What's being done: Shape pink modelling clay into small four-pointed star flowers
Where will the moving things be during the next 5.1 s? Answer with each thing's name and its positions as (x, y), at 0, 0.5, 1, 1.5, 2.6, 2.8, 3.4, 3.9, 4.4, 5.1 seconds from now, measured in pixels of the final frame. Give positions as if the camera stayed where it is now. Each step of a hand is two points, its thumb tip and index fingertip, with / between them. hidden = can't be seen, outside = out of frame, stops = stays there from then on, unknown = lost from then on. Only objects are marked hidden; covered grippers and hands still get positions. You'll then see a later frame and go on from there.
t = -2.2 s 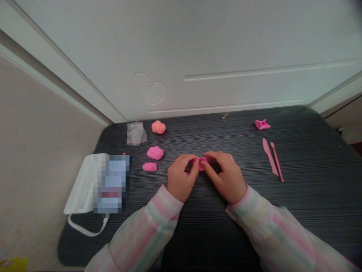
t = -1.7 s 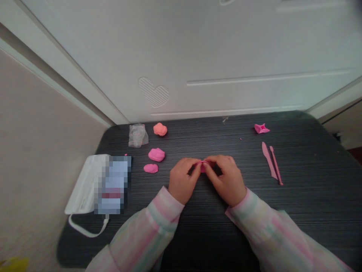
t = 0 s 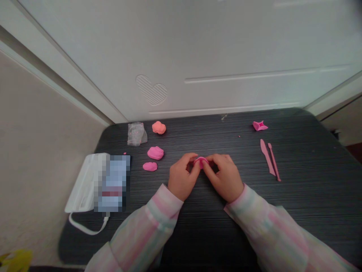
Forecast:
flattened pink clay piece: (201, 161) (200, 162) (199, 162) (193, 172) (193, 173) (192, 172) (189, 168) (191, 176) stops
left hand: (200, 162)/(200, 158) (198, 162)/(200, 161) (198, 163)/(201, 162) (183, 148)/(207, 152) (189, 154)/(200, 166) (191, 154)/(201, 167) (184, 152)/(198, 153) (185, 151)/(203, 151) (184, 152)/(200, 154) (187, 154)/(200, 163)
right hand: (202, 163)/(203, 165) (200, 165)/(201, 168) (202, 164)/(200, 163) (195, 171)/(197, 170) (191, 172)/(193, 157) (190, 173)/(190, 164) (195, 172)/(201, 155) (193, 172)/(194, 171) (190, 174)/(202, 149) (187, 175)/(186, 167)

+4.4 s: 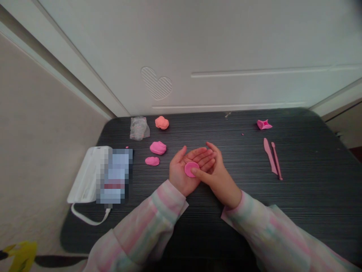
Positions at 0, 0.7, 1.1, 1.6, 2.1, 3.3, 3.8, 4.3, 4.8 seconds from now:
flattened pink clay piece: (192, 169) (192, 171) (192, 172) (193, 170) (190, 173) (191, 173) (182, 165) (190, 167) (187, 169)
left hand: (187, 147)/(204, 149) (190, 150)/(204, 158) (194, 152)/(205, 163) (188, 150)/(201, 153) (189, 152)/(200, 162) (195, 161)/(202, 157) (179, 151)/(185, 148) (184, 150)/(198, 150) (186, 149)/(198, 150)
right hand: (193, 169)/(205, 145) (190, 170)/(189, 163) (189, 169)/(189, 165) (190, 169)/(191, 156) (187, 172)/(190, 160) (188, 171)/(191, 159) (193, 168)/(199, 157) (195, 167)/(196, 168) (195, 169)/(197, 163)

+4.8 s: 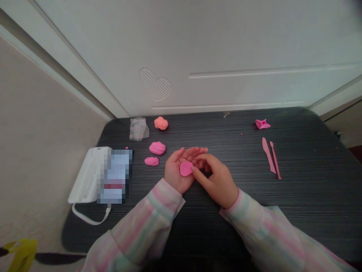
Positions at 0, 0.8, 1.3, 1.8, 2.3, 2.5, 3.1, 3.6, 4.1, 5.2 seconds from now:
flattened pink clay piece: (186, 168) (190, 173) (189, 173) (189, 175) (189, 175) (187, 173) (188, 171) (202, 155) (201, 159) (200, 159)
left hand: (185, 149)/(196, 150) (186, 151)/(200, 158) (187, 152)/(199, 162) (190, 154)/(200, 165) (191, 153)/(199, 167) (186, 150)/(194, 161) (184, 146)/(199, 144) (202, 158)/(198, 151) (201, 158)/(201, 157) (199, 157)/(199, 156)
right hand: (194, 168)/(195, 163) (187, 170)/(185, 161) (185, 170)/(184, 164) (184, 171)/(186, 167) (185, 171)/(188, 166) (189, 171)/(189, 162) (192, 169)/(191, 169) (207, 154)/(207, 155) (203, 158)/(203, 159) (204, 159)/(202, 159)

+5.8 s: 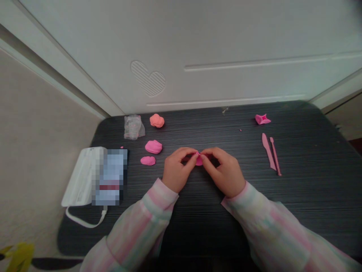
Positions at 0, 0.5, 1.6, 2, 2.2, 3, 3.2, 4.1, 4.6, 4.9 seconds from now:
left hand: (198, 156)/(200, 154) (199, 158)/(200, 154) (199, 159)/(200, 160) (198, 157)/(200, 157) (197, 154)/(199, 152) (201, 158)/(202, 154) (197, 157)/(199, 154) (197, 158)/(198, 158) (196, 158)/(193, 165) (198, 157)/(194, 166)

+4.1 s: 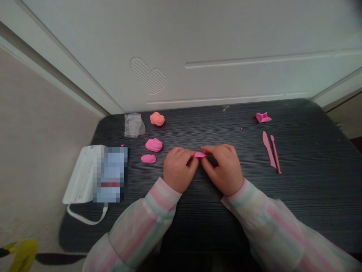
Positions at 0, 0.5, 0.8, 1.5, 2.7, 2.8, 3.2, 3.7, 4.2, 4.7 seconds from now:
left hand: (198, 156)/(198, 156) (197, 156)/(194, 163) (198, 155)/(195, 164) (200, 157)/(200, 165) (196, 155)/(192, 166) (195, 156)/(191, 166) (194, 155)/(193, 158) (196, 155)/(196, 156) (197, 156)/(196, 157) (197, 156)/(196, 160)
right hand: (202, 157)/(201, 152) (202, 155)/(201, 155) (202, 155)/(203, 161) (204, 154)/(202, 157) (201, 156)/(202, 155) (200, 156)/(199, 148) (200, 156)/(199, 154) (201, 154)/(200, 158) (202, 154)/(203, 161) (202, 156)/(200, 150)

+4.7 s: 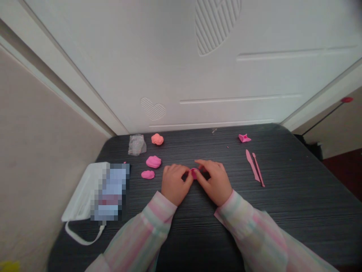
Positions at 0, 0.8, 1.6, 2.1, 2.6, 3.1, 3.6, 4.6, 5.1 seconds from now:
left hand: (192, 172)/(191, 176) (193, 173)/(193, 175) (193, 174)/(195, 174) (194, 174)/(195, 171) (191, 171)/(192, 171) (192, 171)/(191, 173) (192, 172)/(192, 171) (192, 170)/(192, 166) (192, 170)/(192, 167)
right hand: (195, 171)/(194, 166) (196, 172)/(194, 172) (198, 170)/(196, 171) (196, 172)/(195, 173) (197, 172)/(196, 168) (196, 172)/(196, 167) (196, 171)/(196, 170) (195, 172)/(196, 175) (194, 171)/(196, 178)

